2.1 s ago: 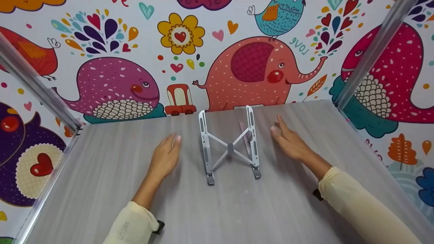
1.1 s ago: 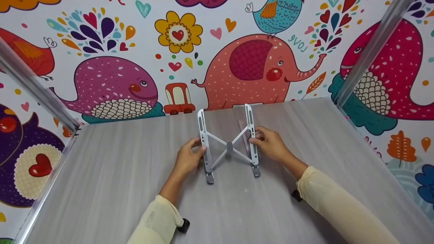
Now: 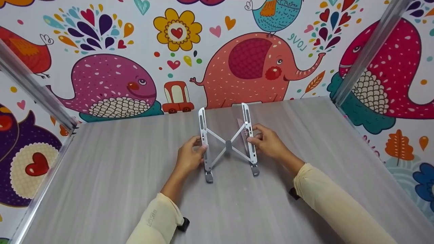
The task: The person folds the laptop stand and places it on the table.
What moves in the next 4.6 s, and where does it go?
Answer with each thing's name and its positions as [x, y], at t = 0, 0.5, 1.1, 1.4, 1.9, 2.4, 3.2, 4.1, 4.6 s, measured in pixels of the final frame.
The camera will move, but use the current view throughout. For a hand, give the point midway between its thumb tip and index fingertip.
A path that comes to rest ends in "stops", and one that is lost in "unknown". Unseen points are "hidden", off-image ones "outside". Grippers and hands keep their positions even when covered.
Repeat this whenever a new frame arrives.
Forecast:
silver folding laptop stand: [229, 145] [228, 145] [229, 143] [230, 141] [231, 138] [231, 136] stops
left hand: [205, 145] [206, 146] [209, 146] [211, 145] [215, 143] [221, 141] [226, 140] [228, 142] [232, 160]
right hand: [247, 140] [247, 140] [246, 140] [246, 140] [242, 140] [239, 140] [233, 139] [231, 134] [224, 105]

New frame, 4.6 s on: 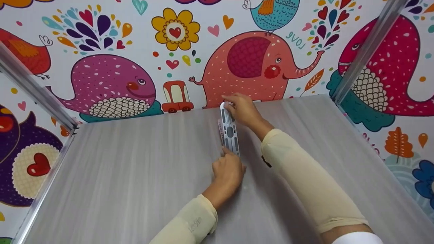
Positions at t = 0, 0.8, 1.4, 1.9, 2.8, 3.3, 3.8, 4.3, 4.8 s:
left hand: [231, 159] [230, 159] [220, 162] [212, 162] [210, 160] [205, 160] [206, 159] [203, 155] [200, 147]
right hand: [223, 104] [226, 106] [231, 109] [239, 114] [243, 117] [246, 134] [244, 138] [245, 140] [246, 147]

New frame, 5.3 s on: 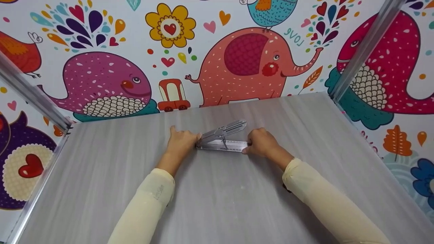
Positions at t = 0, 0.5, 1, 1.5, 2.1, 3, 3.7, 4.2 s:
left hand: [196, 140] [198, 138] [197, 139] [211, 139] [214, 139] [213, 134] [220, 134] [220, 134]
right hand: [245, 152] [245, 154] [245, 154] [249, 151] [251, 153] [246, 168] [230, 178] [228, 180]

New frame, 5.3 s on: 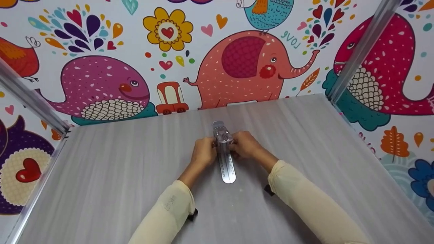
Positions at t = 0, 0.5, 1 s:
right hand: [228, 151] [227, 141] [226, 145]

